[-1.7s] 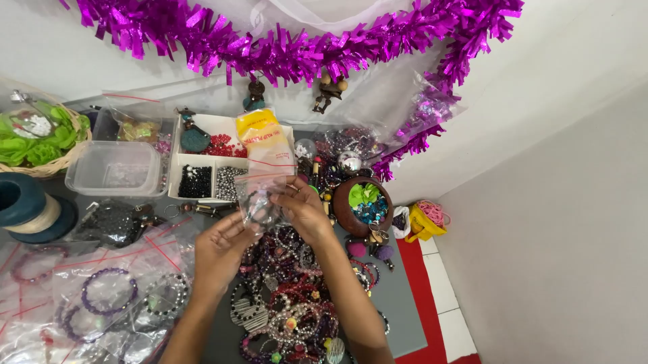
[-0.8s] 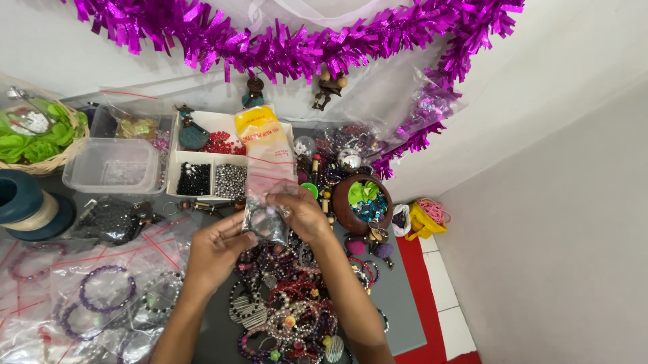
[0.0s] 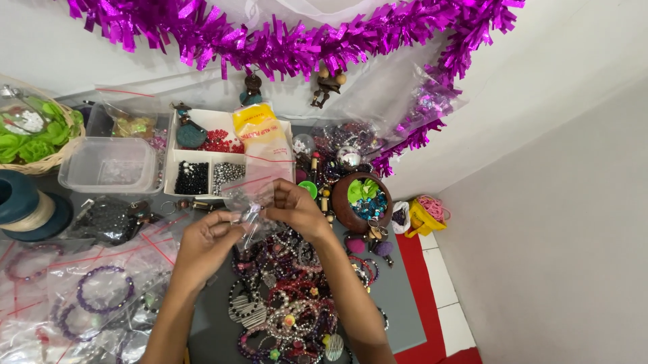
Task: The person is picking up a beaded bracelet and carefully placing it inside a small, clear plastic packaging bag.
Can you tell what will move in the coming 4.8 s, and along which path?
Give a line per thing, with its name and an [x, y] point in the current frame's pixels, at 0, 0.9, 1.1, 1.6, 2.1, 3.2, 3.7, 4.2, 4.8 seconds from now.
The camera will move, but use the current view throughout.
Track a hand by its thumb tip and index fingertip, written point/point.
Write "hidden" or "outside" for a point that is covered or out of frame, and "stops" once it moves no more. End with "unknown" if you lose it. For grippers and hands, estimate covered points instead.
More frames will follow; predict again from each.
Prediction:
small clear zip bag: [249, 209] [220, 200] [213, 198] [211, 195] [218, 195] [191, 219] [64, 329] stops
black beaded bracelet: [251, 215] [238, 210] [233, 203] [232, 198] [237, 194] [198, 223] [62, 340] [65, 332] [65, 332]
left hand: [247, 228]/[244, 212] [235, 205]/[229, 201] [226, 200]/[223, 196] [225, 200]/[217, 192] [231, 194]/[221, 189] [176, 208]/[196, 210] [58, 283]/[13, 246] [59, 268]/[24, 243] [224, 217]/[224, 198]
right hand: [260, 215]/[258, 193] [267, 201]/[263, 193] [255, 220]/[255, 210] [246, 216]/[252, 203] [244, 213]/[251, 201] [284, 202]/[277, 200] [306, 194]/[299, 189] [274, 187]/[271, 178] [286, 184]/[283, 182]

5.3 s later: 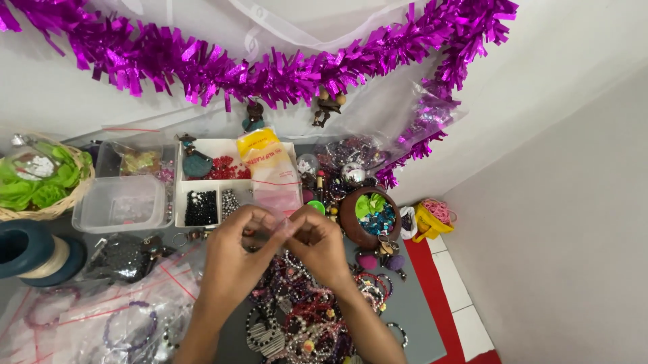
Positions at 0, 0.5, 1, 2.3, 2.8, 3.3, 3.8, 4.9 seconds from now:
small clear zip bag: [276, 214] [272, 217] [273, 219] [270, 228] [247, 214] [249, 223] [259, 239] [269, 242]
silver beaded bracelet: [294, 255] [294, 255] [294, 255] [294, 255] [292, 246] [294, 247] [307, 233] [280, 237]
left hand: [290, 229]/[279, 227] [260, 222]/[261, 219] [266, 222]/[273, 214] [284, 241]/[270, 204] [262, 228]/[248, 188] [265, 234]/[249, 193] [278, 257]/[264, 207] [293, 260]/[273, 209]
right hand: [279, 236]/[287, 234] [282, 220]/[288, 216] [282, 224]/[283, 204] [307, 218]/[301, 212] [292, 238]/[287, 240] [297, 253]/[291, 241] [325, 231]/[309, 221] [298, 231]/[292, 226]

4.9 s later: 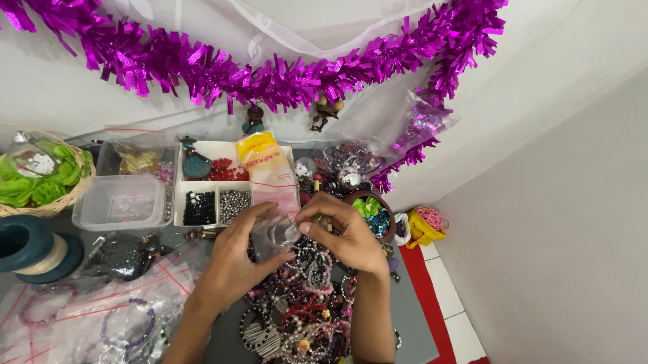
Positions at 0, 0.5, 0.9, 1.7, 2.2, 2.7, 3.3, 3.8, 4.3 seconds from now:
small clear zip bag: [271, 237] [273, 230] [283, 203] [285, 223] [288, 218] [286, 215] [281, 220] stops
silver beaded bracelet: [282, 232] [277, 228] [274, 215] [270, 230] [268, 219] [266, 218] [267, 222] [266, 217] [269, 215]
left hand: [294, 255]/[275, 206] [287, 245]/[272, 202] [258, 223]/[257, 201] [259, 229]/[260, 224] [255, 225]/[251, 207] [255, 228]/[248, 209] [258, 233]/[254, 215] [253, 219]/[255, 205] [256, 223]/[256, 206]
right hand: [300, 226]/[294, 221] [283, 245]/[279, 230] [316, 203]/[317, 206] [315, 223]/[306, 216] [311, 224]/[295, 219] [306, 222]/[284, 213] [288, 227]/[282, 218] [288, 223]/[283, 213] [296, 225]/[290, 223]

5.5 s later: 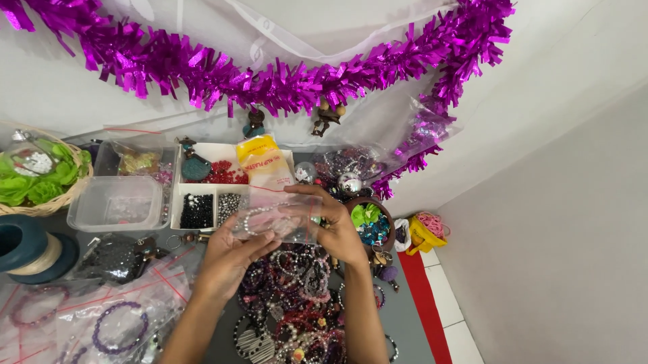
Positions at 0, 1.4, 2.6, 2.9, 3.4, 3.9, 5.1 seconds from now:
left hand: [270, 241]/[263, 210] [259, 223]/[257, 211] [267, 234]/[257, 213] [247, 223]/[250, 204] [250, 223]/[262, 218] [256, 224]/[263, 224] [273, 236]/[266, 217]
right hand: [297, 220]/[286, 207] [288, 231]/[278, 220] [290, 220]/[278, 209] [287, 224]/[280, 211] [298, 222]/[288, 210] [300, 229]/[286, 219] [292, 228]/[290, 213]

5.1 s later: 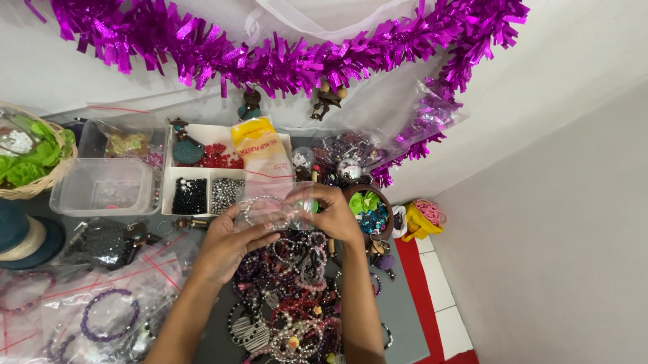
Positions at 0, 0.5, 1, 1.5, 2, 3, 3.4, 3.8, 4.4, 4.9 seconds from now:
small clear zip bag: [274, 206] [276, 209] [276, 203] [277, 204] [267, 203] [258, 202] [256, 200] stops
silver beaded bracelet: [264, 211] [263, 214] [262, 209] [264, 210] [253, 209] [243, 208] [246, 206] stops
left hand: [268, 225]/[261, 204] [266, 225]/[258, 203] [266, 225]/[257, 200] [272, 226]/[260, 202] [255, 222]/[244, 197] [245, 221]/[233, 193] [245, 219]/[239, 197] [244, 218]/[237, 197] [242, 217]/[229, 192] [244, 216]/[229, 192]
right hand: [288, 217]/[286, 201] [287, 221]/[287, 205] [312, 192]/[306, 186] [306, 185]/[301, 185] [301, 190]/[301, 187] [292, 199]/[293, 196] [292, 206]/[289, 205] [290, 212]/[288, 211] [288, 216]/[290, 217] [288, 218]/[288, 218]

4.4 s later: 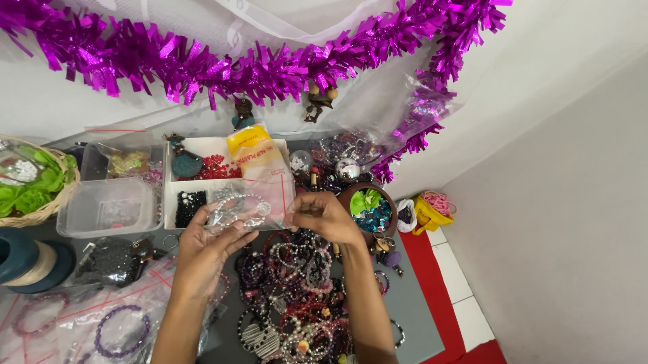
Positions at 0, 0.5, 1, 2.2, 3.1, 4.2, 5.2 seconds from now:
small clear zip bag: [250, 205] [253, 203] [255, 206] [267, 213] [264, 237] stops
silver beaded bracelet: [241, 211] [243, 210] [245, 213] [254, 219] hidden [261, 248] [260, 250]
left hand: [241, 226]/[227, 202] [243, 225]/[228, 202] [245, 228]/[235, 205] [250, 232]/[248, 204] [257, 230]/[257, 223] [247, 234]/[244, 226] [243, 236]/[239, 220]
right hand: [286, 221]/[288, 222] [286, 224]/[286, 224] [288, 218]/[290, 220] [301, 209]/[293, 193] [278, 226]/[277, 217] [281, 225]/[286, 220] [283, 227]/[286, 204]

